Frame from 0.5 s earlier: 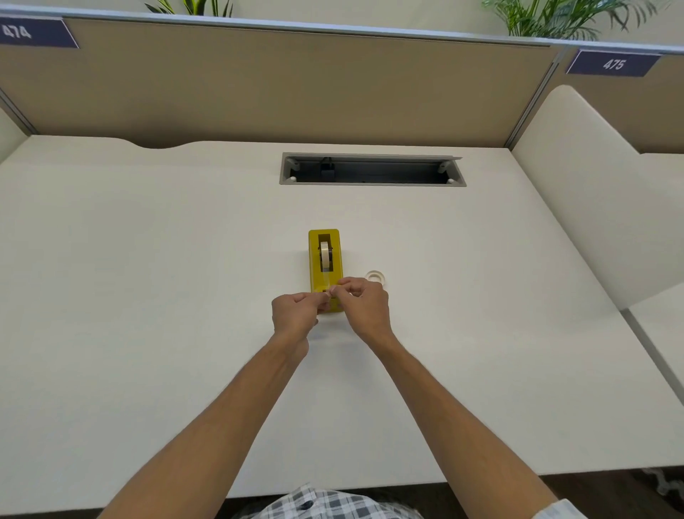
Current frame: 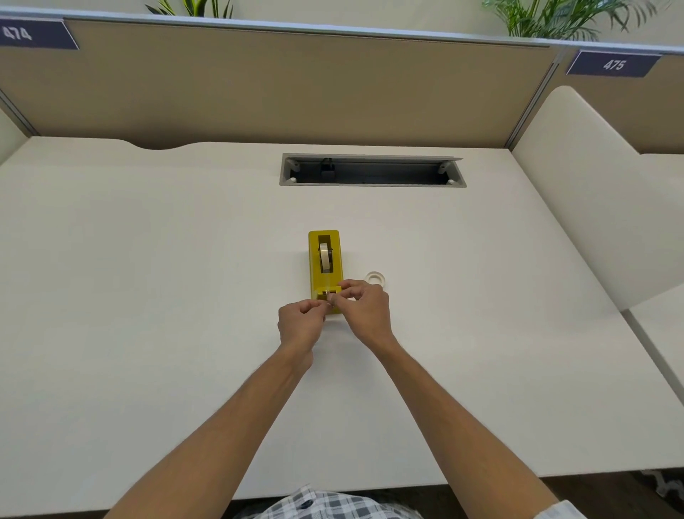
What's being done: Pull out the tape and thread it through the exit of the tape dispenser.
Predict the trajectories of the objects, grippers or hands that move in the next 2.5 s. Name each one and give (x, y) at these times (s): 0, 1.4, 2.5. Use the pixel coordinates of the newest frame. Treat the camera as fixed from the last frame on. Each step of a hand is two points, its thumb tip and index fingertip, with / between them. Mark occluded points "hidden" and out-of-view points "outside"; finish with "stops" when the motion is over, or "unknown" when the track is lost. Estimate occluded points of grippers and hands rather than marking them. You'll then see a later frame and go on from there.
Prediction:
clear tape strip: (327, 299) (327, 296) (326, 282)
left hand: (329, 299)/(329, 302) (337, 311)/(329, 315) (325, 299)/(319, 284)

